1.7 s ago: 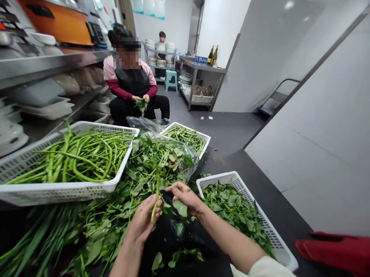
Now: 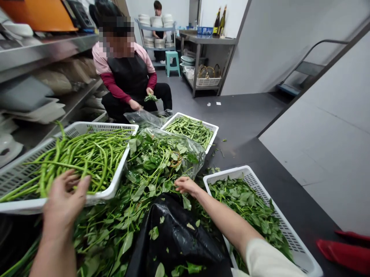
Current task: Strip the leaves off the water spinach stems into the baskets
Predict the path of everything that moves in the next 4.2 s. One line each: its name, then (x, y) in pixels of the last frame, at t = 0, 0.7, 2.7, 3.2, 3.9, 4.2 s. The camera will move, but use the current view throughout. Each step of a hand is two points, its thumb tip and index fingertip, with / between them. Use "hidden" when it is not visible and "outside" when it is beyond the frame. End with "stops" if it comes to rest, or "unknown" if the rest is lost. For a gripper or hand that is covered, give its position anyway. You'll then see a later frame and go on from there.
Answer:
water spinach stem: hidden (144, 185) (167, 190) (169, 199) (169, 201) (174, 192)
left hand: (99, 176)/(92, 175) (135, 175)/(139, 175) (180, 205)/(180, 212) (157, 201)/(159, 209) (147, 194)/(144, 207) (148, 206)/(143, 191)
right hand: (176, 184)/(176, 186) (135, 186)/(139, 192) (206, 200)/(204, 199) (182, 215)/(192, 217) (196, 219)/(205, 221) (198, 214)/(206, 218)

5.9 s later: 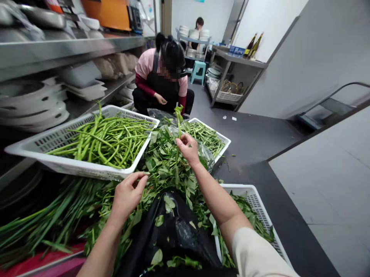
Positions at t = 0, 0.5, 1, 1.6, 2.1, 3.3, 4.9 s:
water spinach stem: (179, 146) (163, 182) (165, 197) (166, 189) (166, 184) (179, 183) hidden
left hand: (147, 177)/(148, 176) (169, 171)/(164, 171) (162, 170)/(163, 169) (165, 175)/(161, 172) (168, 179)/(165, 176) (190, 195)/(187, 198) (116, 160)/(108, 163)
right hand: (175, 139)/(179, 143) (173, 161)/(174, 163) (173, 211)/(172, 212) (168, 205)/(170, 205) (193, 193)/(192, 192) (230, 189)/(227, 195) (188, 193)/(188, 193)

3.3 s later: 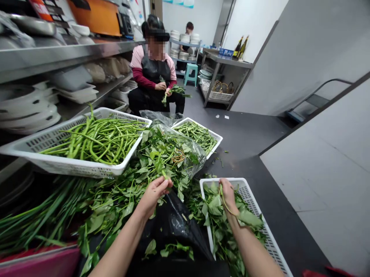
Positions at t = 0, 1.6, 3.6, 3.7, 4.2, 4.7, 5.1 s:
water spinach stem: hidden hidden (153, 145) (150, 149) (154, 167) (139, 157) (139, 156)
left hand: (172, 181)/(171, 185) (104, 155)/(97, 158) (146, 154)/(145, 152) (151, 150)/(150, 150) (153, 148)/(144, 153) (159, 155)/(152, 158) (159, 158)/(154, 162)
right hand: (215, 177)/(213, 184) (179, 187)/(179, 187) (147, 139)/(155, 143) (146, 139)/(153, 144) (174, 177)/(173, 179) (184, 163)/(186, 167) (171, 170)/(172, 169)

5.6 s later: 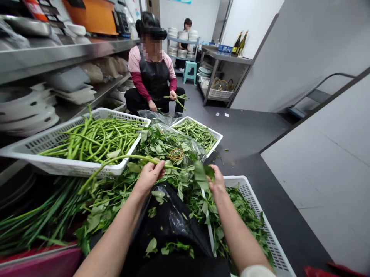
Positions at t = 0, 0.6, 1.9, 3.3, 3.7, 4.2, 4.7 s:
water spinach stem: (138, 158) (167, 162) (173, 177) (139, 159) hidden hidden hidden
tied bundle of water spinach: (165, 150) (165, 150) (165, 150) (165, 150) (165, 150) (159, 155) (164, 146)
left hand: (170, 161)/(165, 168) (180, 175)/(173, 177) (177, 185)/(173, 191) (130, 177)/(129, 185) (131, 140)/(127, 134) (143, 194)/(148, 188) (155, 175)/(153, 177)

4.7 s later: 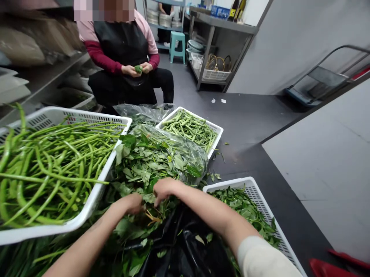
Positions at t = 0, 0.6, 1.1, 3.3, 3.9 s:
tied bundle of water spinach: (150, 185) (155, 180) (157, 171) (157, 173) (152, 175)
clear plastic bag: (191, 156) (190, 152) (181, 149) (186, 154) (186, 154)
left hand: (145, 207)/(143, 209) (169, 218)/(172, 218) (176, 177)/(179, 161) (166, 158)/(169, 153) (160, 148)/(161, 150)
right hand: (153, 206)/(158, 198) (205, 161)/(202, 163) (190, 169)/(189, 159) (168, 170)/(172, 167) (159, 174)/(165, 166)

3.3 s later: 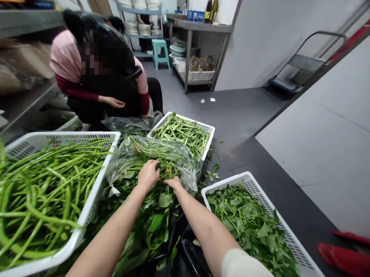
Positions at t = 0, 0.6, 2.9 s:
tied bundle of water spinach: (151, 185) (143, 188) (132, 181)
left hand: (158, 169)/(161, 163) (148, 161)/(150, 162) (114, 158)/(120, 153)
right hand: (162, 180)/(166, 176) (151, 188)/(157, 178) (140, 177)/(139, 164)

